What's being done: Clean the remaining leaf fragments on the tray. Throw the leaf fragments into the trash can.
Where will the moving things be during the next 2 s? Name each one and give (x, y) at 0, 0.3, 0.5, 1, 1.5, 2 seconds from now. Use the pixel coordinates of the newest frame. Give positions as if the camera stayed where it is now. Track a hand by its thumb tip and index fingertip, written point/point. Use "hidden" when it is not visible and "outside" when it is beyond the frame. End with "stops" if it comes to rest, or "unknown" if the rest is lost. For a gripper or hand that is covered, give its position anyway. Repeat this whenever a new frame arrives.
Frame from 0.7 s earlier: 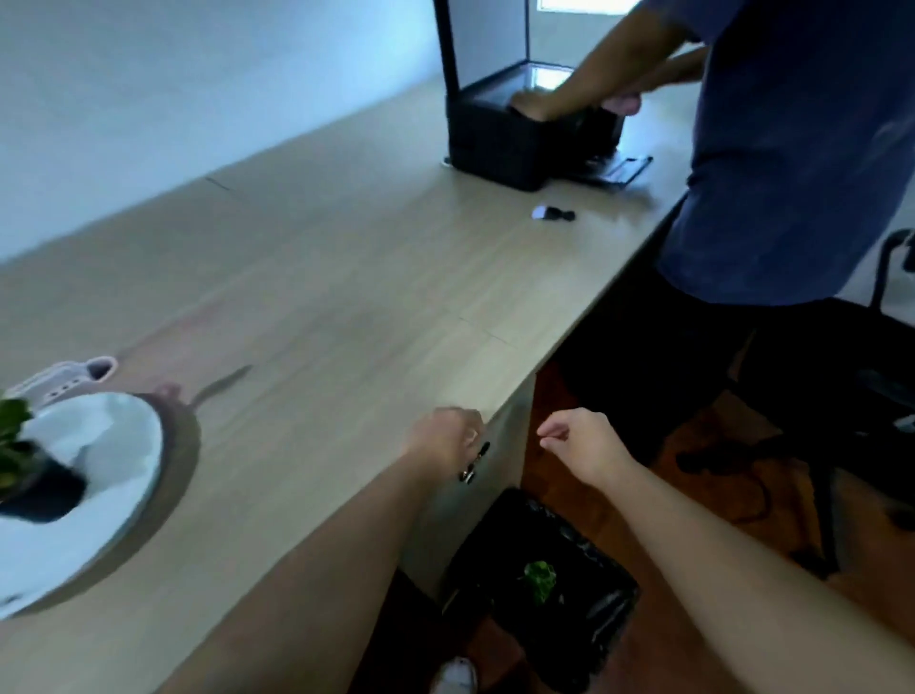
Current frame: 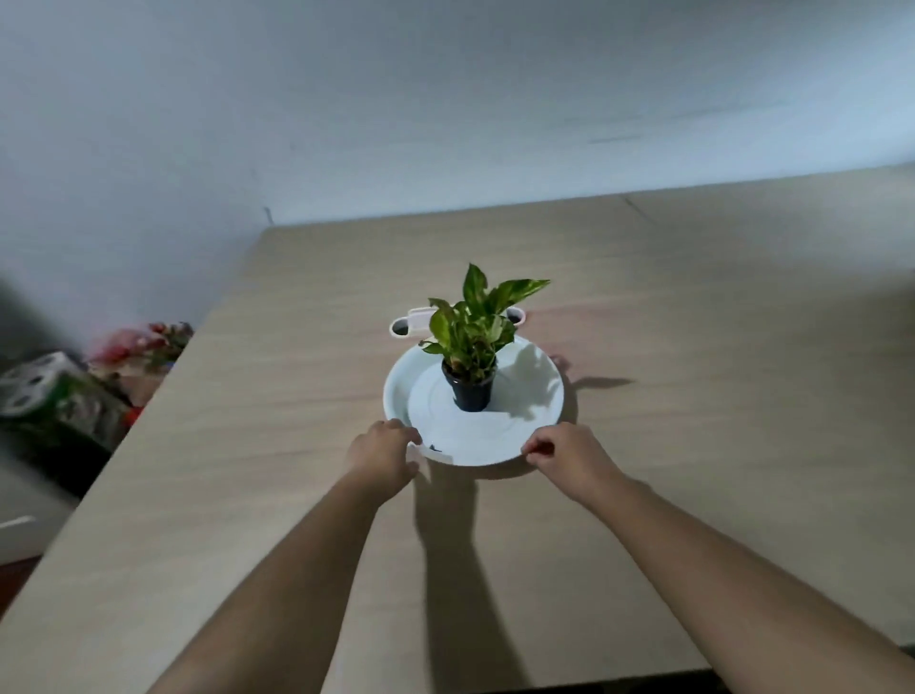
left hand: (415, 460)/(421, 435) (391, 438)/(395, 433) (396, 437)/(403, 429) (396, 437)/(402, 429) (584, 495)/(589, 465) (841, 633)/(842, 570)
right hand: (529, 458)/(524, 455) (439, 447)/(433, 448) (437, 440)/(422, 435) (449, 434)/(441, 441) (628, 453)/(616, 443) outside

